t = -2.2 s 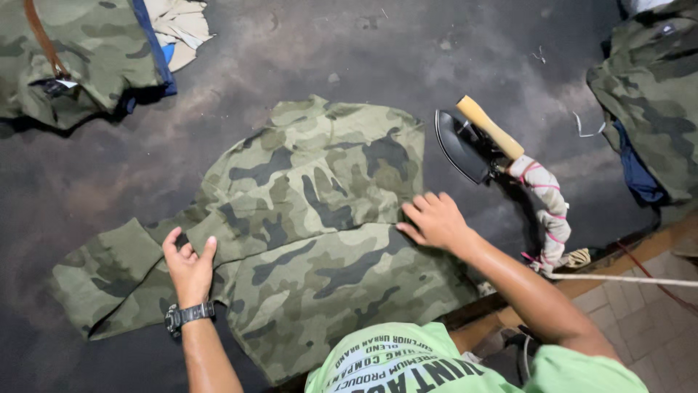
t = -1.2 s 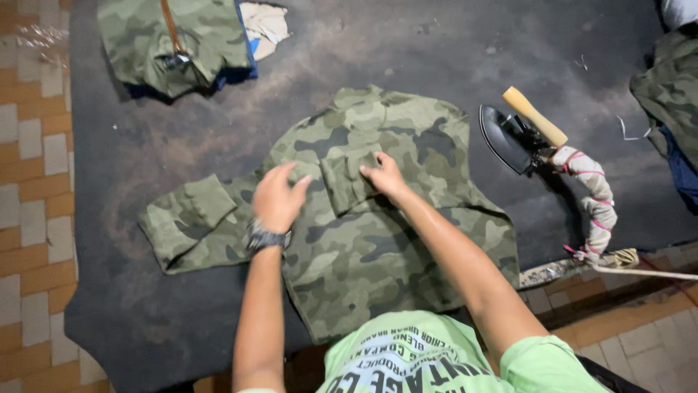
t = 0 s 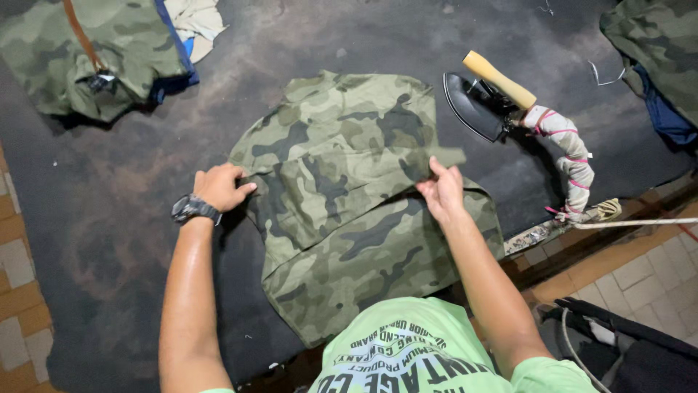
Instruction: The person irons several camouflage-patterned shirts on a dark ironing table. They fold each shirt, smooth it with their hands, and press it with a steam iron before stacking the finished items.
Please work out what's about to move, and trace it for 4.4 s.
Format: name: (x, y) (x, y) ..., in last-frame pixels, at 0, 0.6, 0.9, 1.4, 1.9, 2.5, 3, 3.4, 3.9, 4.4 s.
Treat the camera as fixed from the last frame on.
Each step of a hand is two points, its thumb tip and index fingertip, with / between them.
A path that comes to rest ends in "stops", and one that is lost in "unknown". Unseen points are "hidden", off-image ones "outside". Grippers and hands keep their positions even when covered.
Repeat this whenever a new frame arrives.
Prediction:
camouflage zip-neck shirt: (360, 202) (357, 195) (350, 193) (353, 195) (367, 199) (357, 197) (327, 207) (339, 188) (337, 198) (330, 198)
left hand: (251, 187)/(240, 180) (244, 175)/(235, 168) (305, 254)/(301, 229) (299, 227)/(284, 207) (370, 184)/(352, 164) (435, 109)/(429, 107) (350, 135)/(332, 132) (390, 132)/(382, 119) (404, 198)/(386, 180) (331, 324)/(333, 327)
right hand: (435, 155)/(429, 154) (401, 168)/(403, 145) (400, 167)/(394, 154) (368, 168)/(368, 152) (502, 216)/(516, 200) (482, 257)/(483, 256) (433, 319)/(433, 302) (449, 272)/(450, 269) (455, 272)/(456, 269) (438, 343)/(439, 332)

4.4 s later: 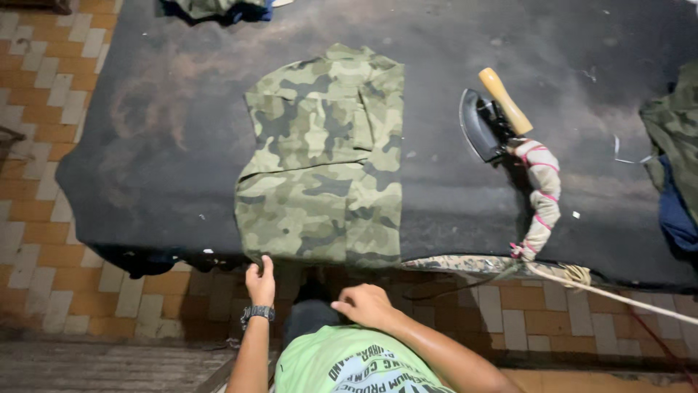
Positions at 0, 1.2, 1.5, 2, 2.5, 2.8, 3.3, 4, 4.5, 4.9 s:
camouflage zip-neck shirt: (325, 162) (347, 145) (355, 152) (352, 155) (337, 167) (338, 169) (337, 162) (344, 135) (351, 117) (350, 125)
left hand: (265, 254)/(267, 262) (332, 104)/(329, 96) (328, 106)/(323, 86) (304, 265)/(300, 260) (300, 297)/(291, 303) (298, 320)/(305, 301) (290, 247)/(288, 244) (285, 217)/(285, 202) (316, 70)/(312, 86) (307, 74)/(300, 84)
right hand: (336, 308)/(345, 306) (334, 265)/(341, 269) (354, 264)/(362, 266) (390, 279)/(395, 278) (366, 295)/(378, 280) (382, 317)/(366, 295) (389, 256)/(391, 247) (414, 250)/(414, 234) (396, 81)/(394, 90) (392, 78)/(403, 83)

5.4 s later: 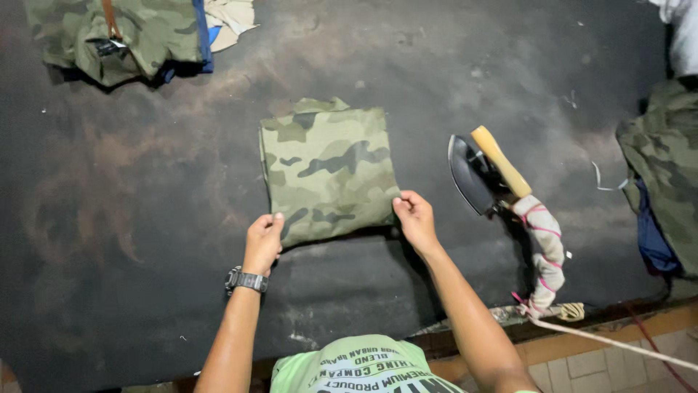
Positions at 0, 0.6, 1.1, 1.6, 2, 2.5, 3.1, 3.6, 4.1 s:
camouflage zip-neck shirt: (329, 175) (351, 195) (350, 197) (338, 195) (350, 194) (349, 197) (356, 198) (351, 195) (358, 209)
steam iron with wooden handle: (483, 171) (483, 171) (483, 171) (483, 171) (492, 184) (343, 156) (389, 145) (388, 231) (348, 157)
left hand: (280, 217)/(282, 226) (310, 248)/(301, 250) (285, 149)/(273, 154) (274, 151)/(264, 150) (314, 257)/(305, 258) (322, 259)/(329, 262) (333, 265)/(327, 259) (324, 271)/(319, 271) (306, 285)/(295, 281)
right hand: (397, 202)/(394, 201) (416, 225)/(424, 208) (380, 124)/(385, 130) (377, 126)/(385, 118) (503, 184)/(520, 178) (349, 157)/(357, 133) (385, 155)/(397, 131) (402, 247)/(412, 223) (360, 180)/(363, 154)

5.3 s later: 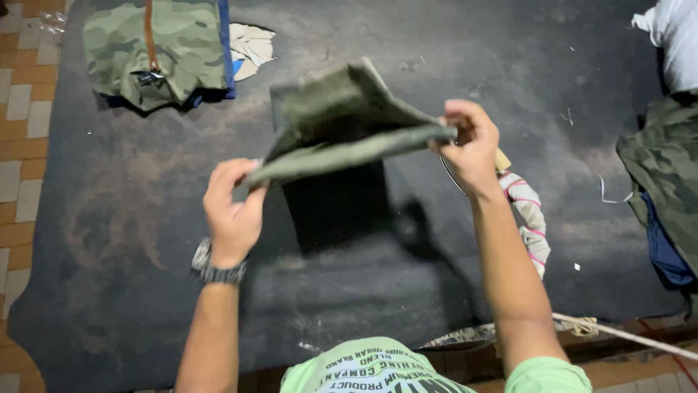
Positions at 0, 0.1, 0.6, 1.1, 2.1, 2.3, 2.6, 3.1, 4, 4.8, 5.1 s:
camouflage zip-neck shirt: (347, 126) (342, 159) (345, 190) (344, 200) (343, 201) (343, 200) (346, 195) (340, 191) (336, 197) (352, 198) (352, 198)
steam iron with wooden handle: (467, 166) (467, 166) (467, 166) (467, 166) (467, 166) (467, 166) (467, 166) (464, 154) (293, 160) (374, 139) (387, 231)
left hand: (261, 183)/(253, 172) (263, 220)/(262, 210) (299, 231)/(285, 226) (299, 204)/(289, 208) (287, 139)/(281, 155) (286, 134)/(285, 148) (282, 130)/(280, 136) (294, 235)/(284, 235) (296, 244)/(291, 245) (318, 284)/(309, 280) (316, 277)/(306, 274)
right hand: (432, 145)/(441, 126) (438, 182)/(437, 169) (400, 218)/(411, 213) (393, 196)/(400, 198) (378, 131)/(388, 143) (378, 118)/(381, 130) (386, 119)/(389, 126) (474, 155)/(490, 137) (293, 167)/(297, 145) (371, 156)/(379, 132) (401, 248)/(403, 226)

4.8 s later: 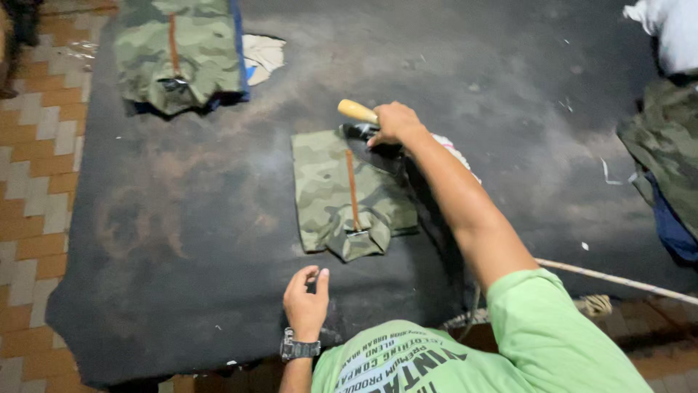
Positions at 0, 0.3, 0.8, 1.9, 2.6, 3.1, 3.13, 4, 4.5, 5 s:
camouflage zip-neck shirt: (352, 191) (352, 191) (352, 191) (259, 151) (182, 31) (154, 33) stops
steam iron with wooden handle: (373, 131) (389, 219) (458, 156) (464, 155) stops
camouflage zip-neck shirt: (663, 147) (663, 147) (663, 147) (663, 147) (663, 147) (663, 147) (663, 147) (663, 147) outside (675, 116)
left hand: (324, 271)/(315, 268) (321, 264)/(312, 261) (333, 260)/(318, 251) (202, 127)/(201, 150) (121, 59)/(127, 70) (312, 223)/(302, 205) (315, 229)/(305, 209) (308, 241)/(298, 223) (322, 234)/(312, 218) (321, 207)/(312, 199)
right hand: (371, 147)/(378, 124) (404, 234)/(404, 212) (462, 157)/(470, 141) (310, 107)/(306, 112) (241, 79)/(238, 74) (304, 262)/(299, 256) (311, 263)/(306, 256) (673, 199)/outside outside outside

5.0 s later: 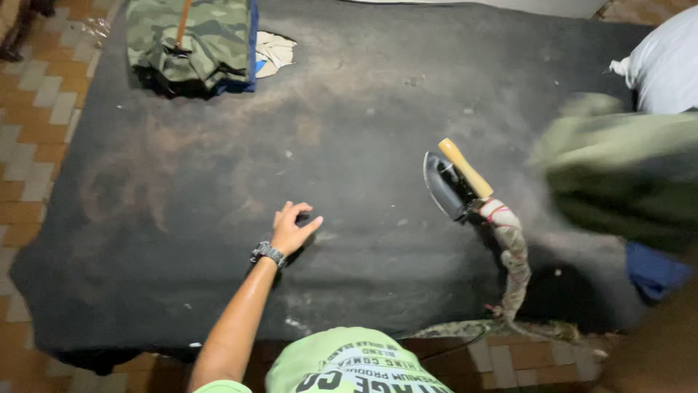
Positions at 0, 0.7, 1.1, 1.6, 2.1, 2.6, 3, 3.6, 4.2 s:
steam iron with wooden handle: (454, 182) (454, 182) (454, 182) (454, 189) (480, 177) stops
camouflage zip-neck shirt: (622, 175) (350, 212) (327, 139) (305, 174) (317, 160) (334, 166) (348, 189) (347, 189) (344, 241)
left hand: (318, 221)/(310, 212) (290, 183)/(313, 186) (260, 109)/(247, 105) (261, 189)/(257, 192) (358, 196)/(371, 179) (266, 163)/(253, 156) (234, 237)/(217, 237) (286, 253)/(285, 249) (242, 264)/(234, 265)
right hand: (685, 155)/(679, 136) (399, 146)/(396, 147) (359, 197)/(356, 179) (481, 198)/(486, 170) (404, 197)/(397, 183) (385, 192)/(395, 189) (456, 231)/(468, 232) (410, 303)/(411, 300) (430, 304)/(447, 294)

